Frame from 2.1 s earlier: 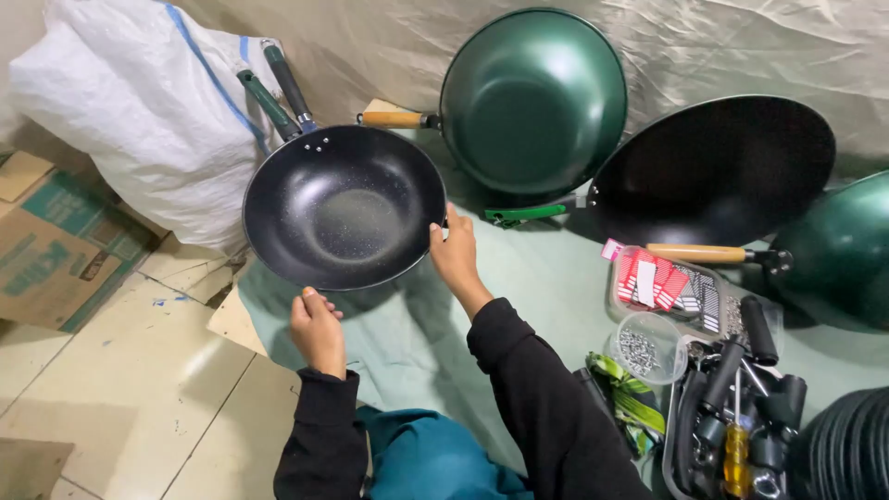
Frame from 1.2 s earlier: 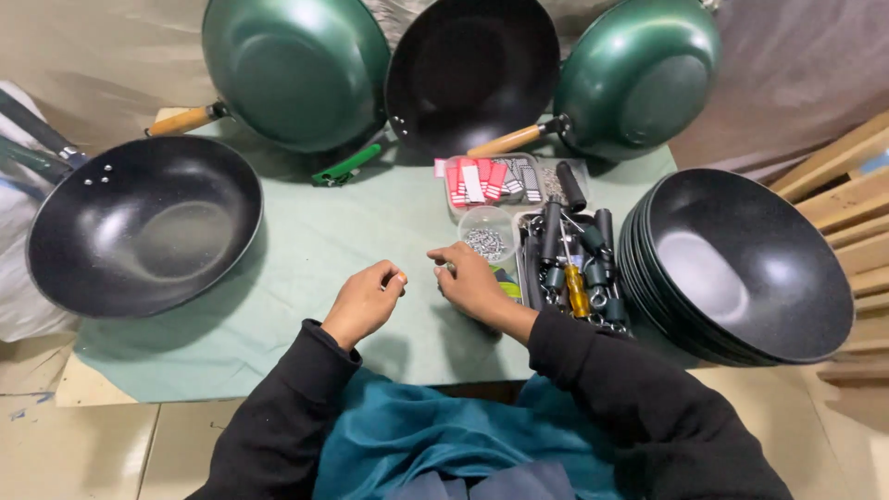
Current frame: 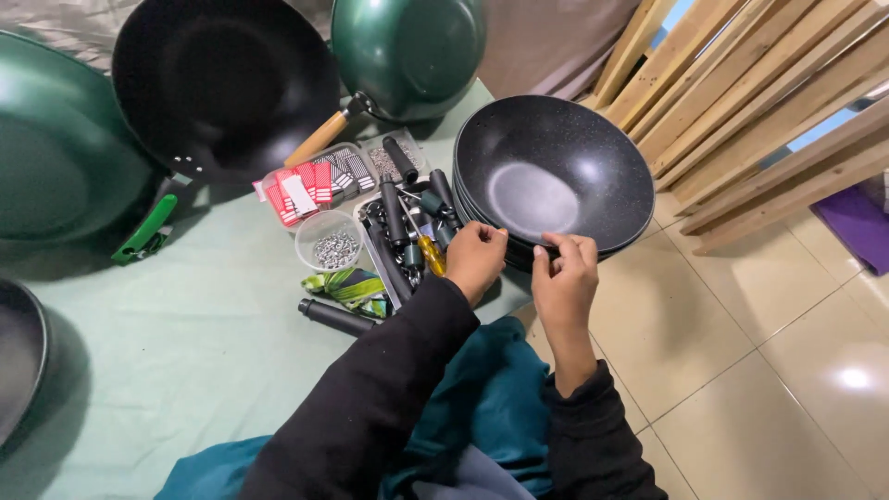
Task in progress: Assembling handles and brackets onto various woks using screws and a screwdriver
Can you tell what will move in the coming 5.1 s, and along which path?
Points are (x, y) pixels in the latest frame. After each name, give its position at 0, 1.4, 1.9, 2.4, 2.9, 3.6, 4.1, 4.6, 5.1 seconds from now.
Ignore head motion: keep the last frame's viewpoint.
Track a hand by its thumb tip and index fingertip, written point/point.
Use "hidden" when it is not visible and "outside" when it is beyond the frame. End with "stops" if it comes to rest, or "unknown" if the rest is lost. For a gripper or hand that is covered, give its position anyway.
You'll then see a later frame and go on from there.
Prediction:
black speckled wok without handle: (556, 174) (556, 174) (566, 166) (505, 143) (325, 172) (181, 310) (184, 342) stops
left hand: (500, 232)/(498, 243) (506, 217)/(507, 237) (518, 224)/(522, 255) (464, 243)/(475, 274) (333, 293)/(356, 310) (238, 385)/(267, 388) (257, 405)/(282, 403) (254, 405)/(278, 403) (268, 401)/(307, 393)
right hand: (538, 250)/(544, 238) (591, 249)/(624, 243) (602, 242)/(639, 239) (560, 234)/(597, 205) (423, 252)/(442, 206) (279, 330)/(286, 286) (269, 351)/(278, 296) (265, 317)/(282, 288) (296, 308)/(302, 295)

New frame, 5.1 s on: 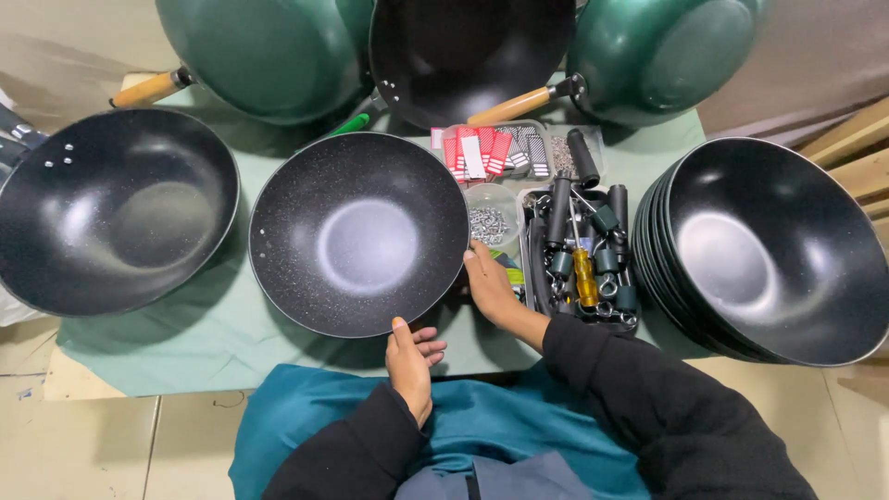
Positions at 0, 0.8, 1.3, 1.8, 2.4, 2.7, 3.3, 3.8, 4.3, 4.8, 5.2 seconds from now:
metal handle bracket: hidden hidden hidden hidden hidden hidden hidden hidden (585, 183) (595, 162) (572, 174)
black cylindrical handle: hidden hidden hidden (558, 273) (563, 247) (570, 241) (571, 233) hidden hidden hidden hidden
left hand: (395, 321)/(423, 329) (460, 272)/(474, 287) (507, 280)/(504, 259) (554, 278)/(548, 256) (566, 249)/(556, 222) (567, 245)/(563, 224) (568, 237)/(564, 224) (560, 239)/(563, 220) (563, 234)/(555, 219) (556, 223)/(550, 211) (560, 199)/(551, 176)
right hand: (463, 251)/(462, 240) (464, 283)/(470, 266) (528, 272)/(525, 236) (593, 214)/(591, 214) (577, 204)/(570, 199) (575, 203)/(570, 201) (575, 202)/(573, 199) (575, 203)/(572, 195) (603, 189)/(597, 181) (620, 154)/(611, 152) (598, 171)/(596, 163)

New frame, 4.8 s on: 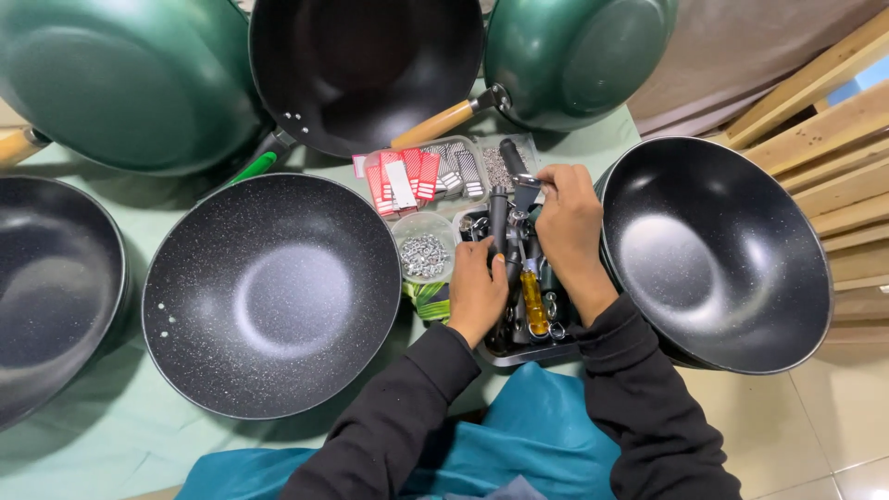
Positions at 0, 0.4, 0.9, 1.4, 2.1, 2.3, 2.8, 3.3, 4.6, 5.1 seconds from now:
metal handle bracket: (525, 192) (503, 204) (428, 225) (354, 269) (373, 284) (370, 277) (357, 270) (366, 281) (382, 273) (382, 269)
left hand: (496, 256)/(490, 240) (493, 235)/(482, 208) (420, 249)/(409, 222) (359, 294)/(337, 266) (363, 310)/(346, 277) (356, 306)/(345, 275) (342, 295)/(324, 277) (354, 293)/(359, 286) (362, 290)/(362, 263) (358, 288)/(352, 255)
right hand: (549, 181)/(540, 181) (531, 197)/(527, 189) (454, 213)/(453, 205) (375, 260)/(367, 251) (393, 261)/(382, 252) (399, 258)/(392, 247) (382, 271)/(380, 242) (381, 273)/(370, 250) (407, 248)/(396, 254) (419, 238)/(408, 247)

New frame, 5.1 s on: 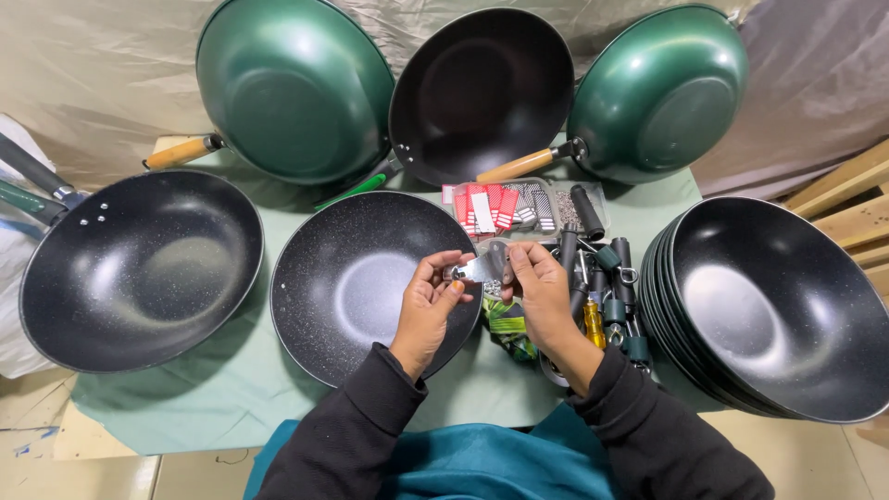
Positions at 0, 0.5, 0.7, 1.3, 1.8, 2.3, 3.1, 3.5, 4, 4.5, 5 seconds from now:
metal handle bracket: (481, 267) (478, 271) (470, 269) (466, 264) (465, 267) (456, 274) (446, 273) (449, 296) (452, 285) (452, 287) (405, 305)
left hand: (460, 279)/(457, 253) (471, 279)/(467, 276) (463, 276)/(461, 274) (456, 270)/(460, 262) (442, 269)/(457, 253) (464, 275)/(463, 266) (438, 274)/(447, 285) (435, 269)/(447, 290) (442, 265)/(448, 289) (447, 285)/(447, 293) (395, 304)/(394, 312)
right hand: (515, 245)/(503, 252) (502, 253)/(492, 254) (491, 260)/(485, 255) (483, 266)/(479, 243) (473, 284)/(473, 239) (474, 268)/(471, 267) (481, 275)/(445, 258) (458, 296)/(452, 290) (464, 272)/(459, 271) (460, 266)/(448, 274) (427, 298)/(420, 307)

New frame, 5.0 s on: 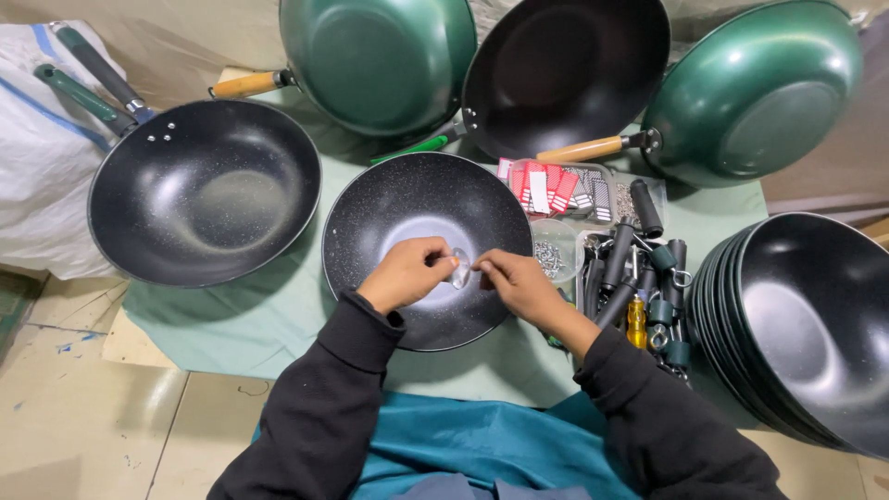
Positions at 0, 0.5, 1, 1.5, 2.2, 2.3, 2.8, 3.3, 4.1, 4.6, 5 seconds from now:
black speckled wok without handle: (426, 251) (426, 251) (426, 251) (434, 261) (438, 272) (442, 283) (443, 290) (441, 292) (441, 288) stops
metal handle bracket: (460, 268) (450, 269) (340, 254) (322, 266) hidden hidden hidden (322, 270) (308, 264) stops
left hand: (450, 265)/(447, 273) (441, 265)/(438, 273) (342, 255)/(339, 264) (319, 260)/(316, 262) (345, 272)/(334, 263) (353, 277)/(339, 271) (331, 266)/(332, 271) (325, 280)/(333, 268) (322, 259)/(310, 266) (324, 252)/(315, 258) (321, 259)/(314, 264)
right hand: (484, 264)/(474, 272) (484, 292)/(490, 297) (486, 298)/(490, 303) (475, 317)/(480, 315) (479, 371)/(477, 359) (481, 382)/(480, 370) (445, 359)/(448, 348) (353, 382)/(353, 326) (361, 374)/(357, 330) (354, 361)/(354, 323) (355, 360)/(356, 321)

